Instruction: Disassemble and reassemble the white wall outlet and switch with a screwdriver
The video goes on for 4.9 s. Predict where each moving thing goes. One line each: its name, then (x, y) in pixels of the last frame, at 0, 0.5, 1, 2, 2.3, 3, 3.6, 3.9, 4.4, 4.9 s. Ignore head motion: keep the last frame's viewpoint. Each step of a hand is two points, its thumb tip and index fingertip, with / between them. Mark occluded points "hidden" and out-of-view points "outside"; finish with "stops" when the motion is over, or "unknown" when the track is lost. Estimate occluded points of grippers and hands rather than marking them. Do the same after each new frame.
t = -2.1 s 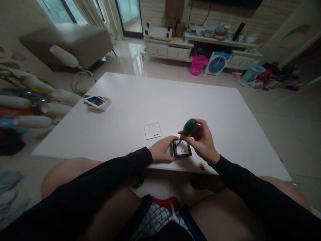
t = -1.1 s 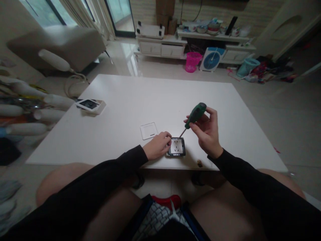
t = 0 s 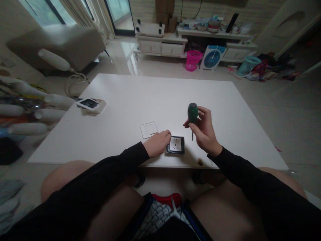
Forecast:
green-handled screwdriver: (193, 116) (190, 130) (183, 146) (178, 150) (178, 148) (177, 147) (177, 148) (177, 149) (178, 148) (179, 147)
black and white outlet module: (176, 145) (175, 144) (173, 144) (170, 144) (169, 143) (170, 137) (170, 137) (170, 139) (170, 139) (172, 137)
left hand: (165, 142)/(168, 144) (167, 142)/(169, 142) (167, 142)/(167, 144) (160, 142)/(164, 144) (164, 139)/(165, 140) (164, 136)/(165, 137) (165, 137)/(164, 138) (165, 138)/(165, 139) stops
right hand: (188, 124)/(194, 109) (186, 134)/(185, 133) (180, 154)/(179, 143) (177, 156)/(169, 137) (176, 154)/(171, 136) (172, 151)/(172, 130) (174, 151)/(171, 132) (175, 151)/(171, 133) (175, 151)/(172, 133) (180, 147)/(173, 131)

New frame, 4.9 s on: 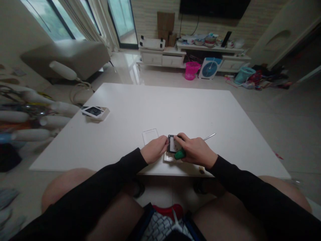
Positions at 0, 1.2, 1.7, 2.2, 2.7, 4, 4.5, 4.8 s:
green-handled screwdriver: (181, 154) (186, 148) (189, 146) (195, 136) stops
left hand: (168, 145)/(167, 147) (154, 141)/(157, 137) (167, 142)/(166, 142) (165, 145)/(164, 146) (162, 142)/(162, 143) (154, 140)/(154, 141) (175, 157)/(174, 158) (177, 158)/(176, 158)
right hand: (181, 155)/(175, 138) (179, 155)/(176, 143) (180, 135)/(181, 144) (185, 130)/(188, 132) (185, 131)/(188, 133) (186, 133)/(188, 134) stops

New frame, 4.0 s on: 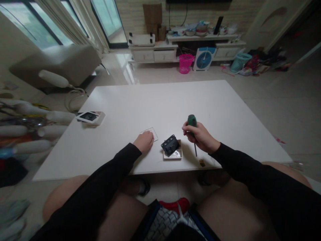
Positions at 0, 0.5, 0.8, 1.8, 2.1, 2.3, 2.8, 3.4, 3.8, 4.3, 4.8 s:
green-handled screwdriver: (193, 129) (193, 129) (192, 129) (182, 145) (178, 158) (179, 155) (188, 129) (182, 137) (185, 132) (190, 128) (199, 121)
black and white outlet module: (171, 145) (171, 145) (171, 145) (171, 145) (171, 145) (171, 145) (171, 145) (171, 144) (172, 146) (168, 143) (125, 127)
white outlet cover frame: (151, 134) (151, 134) (151, 134) (151, 135) (152, 135) (153, 134) (173, 144) (172, 147) (172, 147) (168, 144) (125, 128)
white outlet back box: (174, 153) (174, 153) (174, 153) (174, 153) (174, 153) (174, 153) (174, 153) (174, 153) (175, 154) (172, 150) (131, 131)
left hand: (153, 138)/(152, 140) (173, 153)/(173, 154) (176, 154)/(175, 154) (150, 143)/(149, 130) (151, 143)/(150, 131) (153, 141)/(151, 128) (171, 153)/(170, 135) (168, 153)/(177, 143) (169, 159)/(175, 138) (168, 156)/(165, 131) (130, 138)/(120, 119)
right hand: (182, 128)/(184, 128) (181, 128)/(184, 129) (180, 129)/(183, 130) (180, 154)/(179, 154) (181, 163)/(179, 163) (182, 160)/(178, 159) (174, 134)/(175, 134) (178, 143)/(177, 139) (181, 137)/(181, 136) (185, 132)/(187, 133) (191, 124)/(194, 126)

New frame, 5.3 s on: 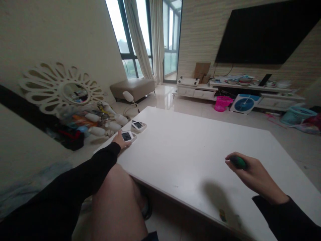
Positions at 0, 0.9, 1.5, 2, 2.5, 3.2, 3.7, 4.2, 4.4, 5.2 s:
green-handled screwdriver: (239, 163) (223, 206) (205, 189) (198, 191) (200, 191) (197, 191) (197, 192) (196, 193) (199, 188) (202, 180)
white switch cover frame: (138, 125) (138, 125) (138, 125) (138, 125) (138, 125) (138, 125) (138, 125) (138, 125) (138, 125) (153, 131)
gray switch module: (137, 125) (137, 125) (137, 125) (137, 125) (137, 125) (137, 125) (137, 125) (137, 125) (137, 125) (153, 131)
white switch back box: (141, 128) (141, 128) (141, 128) (141, 128) (141, 128) (141, 128) (141, 128) (141, 128) (141, 128) (156, 134)
left hand: (131, 144)/(123, 133) (173, 188)/(174, 187) (184, 185)/(189, 177) (189, 191)/(192, 189) (186, 185)/(188, 186) (186, 187)/(184, 186) (187, 187)/(185, 186) (184, 186)/(189, 174) (159, 139)/(159, 136) unknown
right hand: (225, 161)/(227, 164) (227, 212)/(208, 193) (212, 199)/(199, 186) (198, 196)/(193, 189) (200, 197)/(194, 192) (199, 197)/(194, 194) (199, 199)/(193, 193) (199, 197)/(193, 193) (202, 193)/(197, 186) (202, 183)/(197, 181)

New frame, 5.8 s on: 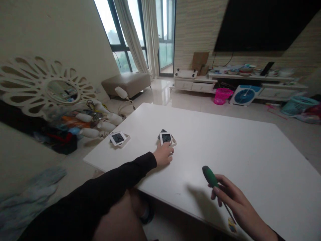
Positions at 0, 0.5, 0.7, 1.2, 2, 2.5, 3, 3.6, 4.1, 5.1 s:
green-handled screwdriver: (215, 185) (216, 181) (215, 181) (215, 180) (214, 179) (214, 179) (214, 179) (213, 178) (213, 179) (227, 207)
white switch cover frame: (166, 139) (189, 164) (191, 171) (192, 172) (182, 155) (170, 157) (170, 165) (163, 147) (166, 149) (166, 149)
gray switch module: (166, 137) (189, 162) (191, 169) (191, 170) (185, 155) (172, 159) (173, 168) (173, 168) (173, 171) (199, 199)
white switch back box: (171, 142) (194, 172) (198, 181) (202, 177) stops
left hand: (171, 158)/(173, 154) (183, 188)/(187, 187) (184, 194)/(189, 193) (184, 169)/(183, 160) (180, 149)/(177, 153) (172, 152)/(165, 153) (171, 160)/(163, 161) (161, 144)/(157, 145) (175, 169)/(174, 163) (181, 209)/(178, 217)
right hand: (212, 184)/(208, 180) (212, 180)/(209, 178) (212, 180)/(210, 178) (211, 181)/(210, 178) (211, 183)/(210, 178) (212, 183)/(211, 179) (212, 184)/(211, 180) (212, 184)/(210, 180) (212, 185)/(210, 180) (210, 198)/(208, 183)

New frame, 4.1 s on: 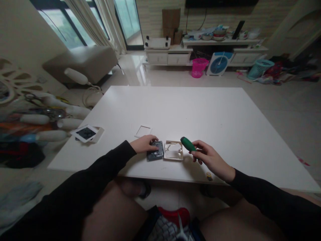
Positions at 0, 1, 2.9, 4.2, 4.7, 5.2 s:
green-handled screwdriver: (191, 147) (202, 167) (207, 206) (205, 184) (195, 155) (194, 156)
gray switch module: (155, 151) (178, 169) (183, 185) (181, 173) (176, 159) (177, 160)
left hand: (159, 148)/(158, 143) (164, 181)/(161, 189) unknown
right hand: (190, 153)/(189, 149) (188, 164)/(186, 152) (195, 179)/(196, 187) (192, 172)/(193, 175) (181, 165)/(183, 162) (181, 167)/(182, 160)

